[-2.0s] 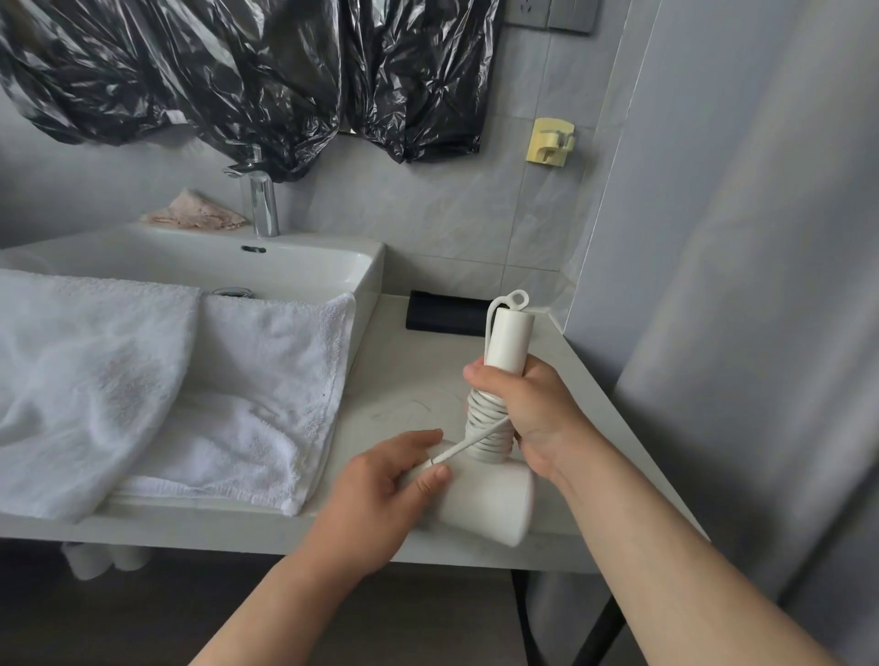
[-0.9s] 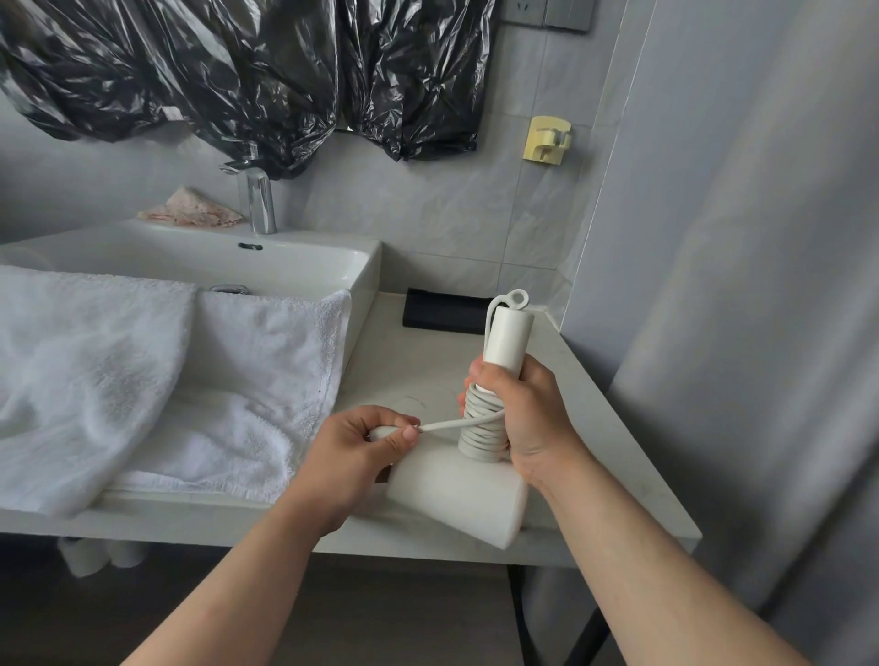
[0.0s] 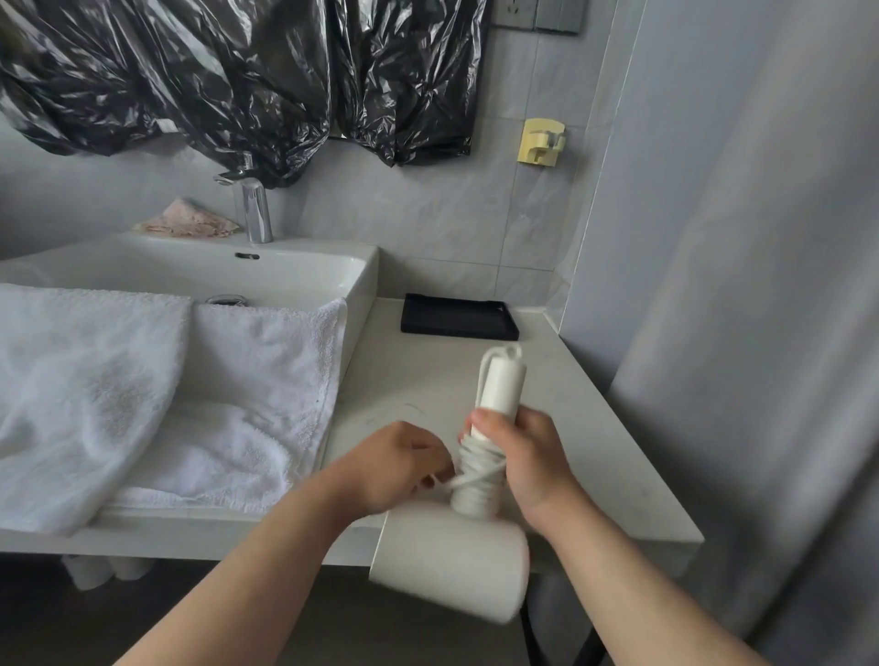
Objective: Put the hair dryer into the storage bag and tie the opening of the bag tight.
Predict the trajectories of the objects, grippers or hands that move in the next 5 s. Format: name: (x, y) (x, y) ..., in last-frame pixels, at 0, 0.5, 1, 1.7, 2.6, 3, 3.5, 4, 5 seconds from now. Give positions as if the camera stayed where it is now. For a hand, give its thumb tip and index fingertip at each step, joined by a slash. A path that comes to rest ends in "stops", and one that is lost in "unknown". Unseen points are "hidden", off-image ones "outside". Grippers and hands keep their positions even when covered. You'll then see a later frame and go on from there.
white hair dryer with wrapped cord: (474, 508) (495, 441) (453, 440) (438, 322) (400, 26) outside outside outside outside
left hand: (445, 456)/(448, 485) (398, 419)/(426, 409) (391, 520)/(380, 438) (396, 367)/(389, 348) (375, 13)/(383, 33) outside outside outside outside
right hand: (471, 414)/(470, 427) (510, 338)/(509, 353) (497, 360)/(462, 349) (443, 357)/(440, 335) (429, 9)/(412, 52) (352, 5)/(344, 23) outside outside outside

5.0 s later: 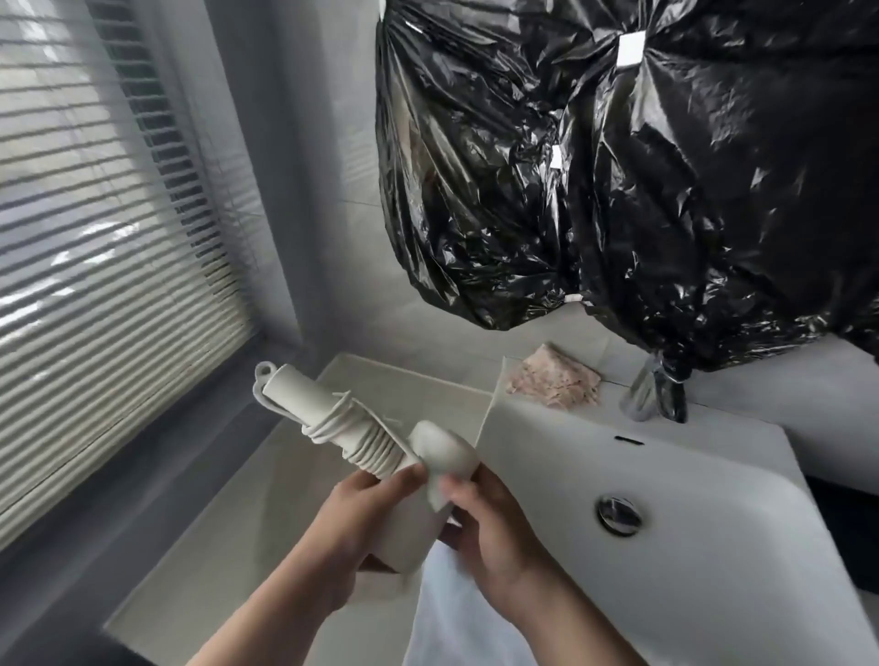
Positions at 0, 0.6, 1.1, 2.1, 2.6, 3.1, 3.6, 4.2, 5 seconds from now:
white hair dryer with wrapped cord: (389, 464) (317, 442) (367, 461) (426, 506) (439, 524) (389, 586) (357, 608) (324, 604) (336, 571)
beige drawstring storage bag: (323, 501) (323, 501) (336, 524) (315, 514) (311, 503) (360, 468) (350, 476) (315, 503) (333, 484)
left hand: (425, 470)/(423, 474) (342, 441)/(351, 464) (326, 472)/(324, 485) (412, 499)/(397, 513) (381, 500)/(376, 495) (327, 480)/(325, 483) (315, 507)/(321, 508) (316, 554)/(341, 551) (275, 590)/(278, 577)
right hand: (434, 487)/(421, 454) (323, 463)/(360, 450) (378, 477)/(385, 464) (443, 535)/(435, 512) (452, 547)/(455, 533) (397, 606)/(414, 599) (355, 617)/(378, 638) (325, 568)/(352, 574) (350, 536)/(358, 553)

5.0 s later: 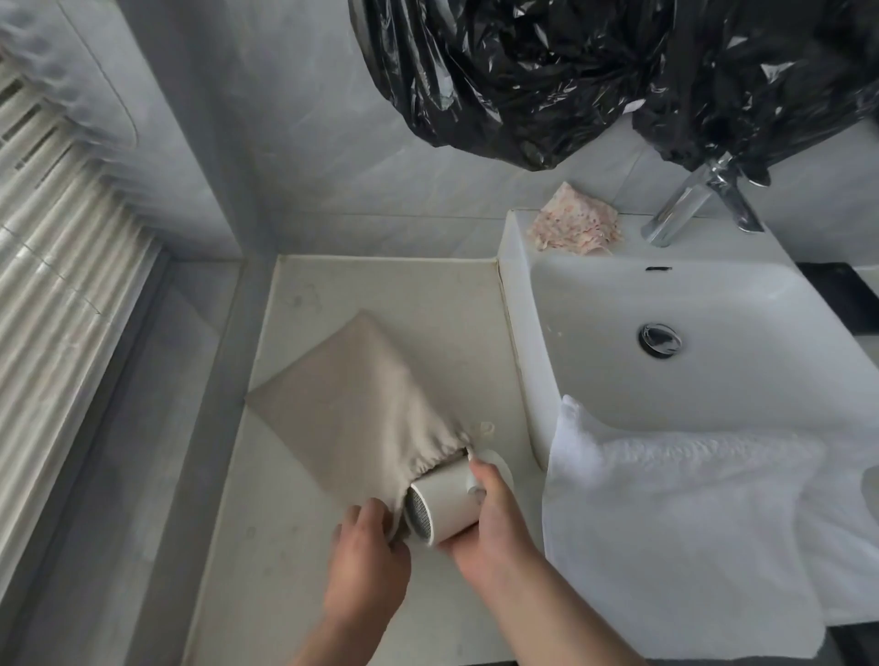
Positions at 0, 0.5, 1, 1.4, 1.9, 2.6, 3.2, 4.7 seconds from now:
white hair dryer with wrapped cord: (446, 499) (443, 485) (439, 484) (423, 490) (416, 479) (422, 477) hidden hidden
beige drawstring storage bag: (360, 412) (359, 415) (357, 414) (390, 400) (393, 396) (388, 397) (395, 411) (397, 404)
left hand: (386, 548)/(393, 536) (398, 533)/(407, 522) (418, 524)/(387, 518) (394, 500)/(364, 501) (372, 488)/(362, 483) (375, 458)/(347, 469) (392, 497)/(389, 495) (366, 432)/(362, 447)
right hand: (457, 461)/(447, 471) (454, 438)/(447, 482) (472, 475)/(447, 419) (448, 500)/(463, 475) (442, 494)/(461, 486) (456, 437)/(472, 447) (436, 478)/(440, 493) (409, 443)/(428, 457)

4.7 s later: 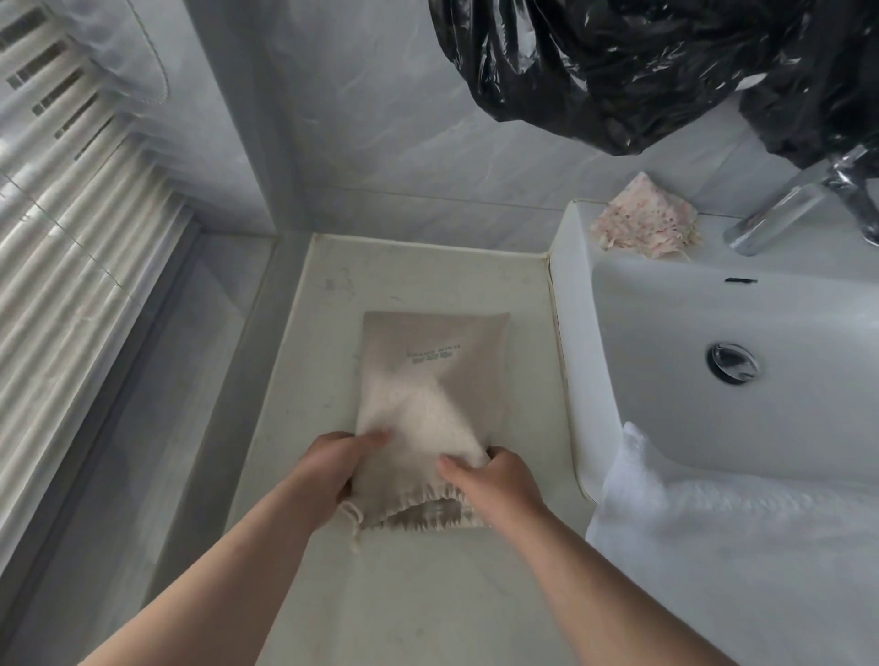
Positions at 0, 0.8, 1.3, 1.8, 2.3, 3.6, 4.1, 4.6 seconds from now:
beige drawstring storage bag: (430, 409) (433, 417) (446, 441) (448, 442) (448, 441) (478, 469) (515, 551) outside
left hand: (394, 437)/(387, 452) (370, 545)/(367, 558) (362, 523)/(350, 551) (294, 520)/(295, 544) (356, 514)/(344, 458) (447, 406)/(412, 381) (500, 465)/(476, 476) (552, 615)/(574, 607)
right hand: (440, 456)/(459, 472) (508, 511)/(502, 533) (531, 540)/(559, 584) (657, 576)/(656, 609) (638, 588)/(646, 564) (539, 547)/(538, 560) (622, 634)/(620, 636) outside

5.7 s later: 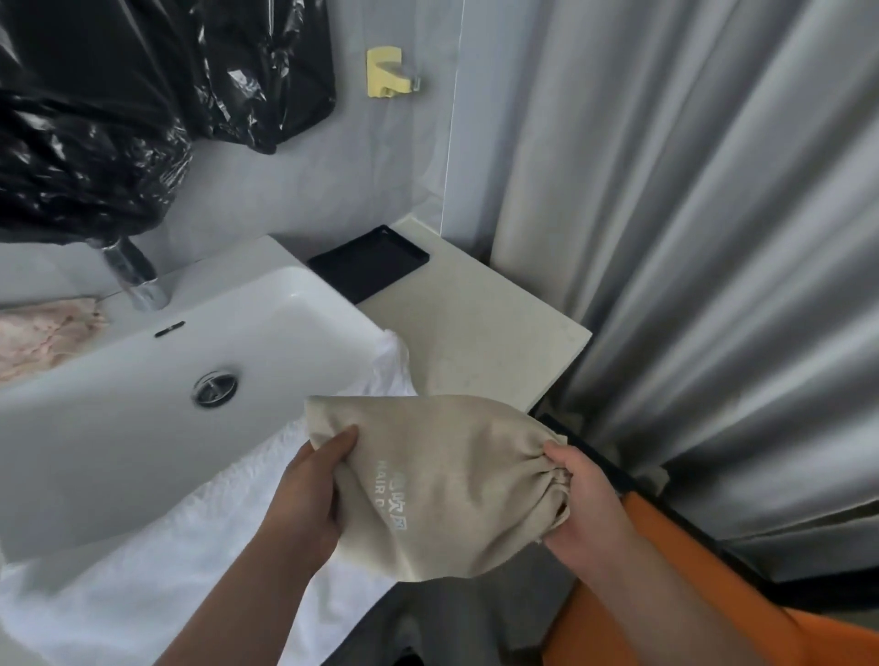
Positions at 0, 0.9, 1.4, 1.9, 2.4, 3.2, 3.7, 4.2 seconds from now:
beige drawstring storage bag: (433, 483) (448, 330) (502, 273) (480, 258) (411, 241) (373, 248) stops
left hand: (360, 430)/(364, 425) (393, 305)/(390, 306) (441, 251)/(451, 260) (418, 246)/(428, 254) (356, 241)/(366, 250) (321, 244)/(329, 251) (363, 248)/(331, 246) (373, 262)/(332, 248)
right hand: (539, 444)/(513, 440) (516, 292)/(496, 294) (540, 237)/(523, 247) (511, 224)/(498, 230) (439, 197)/(428, 209) (393, 211)/(386, 222) (394, 230)/(386, 216) (394, 245)/(383, 222)

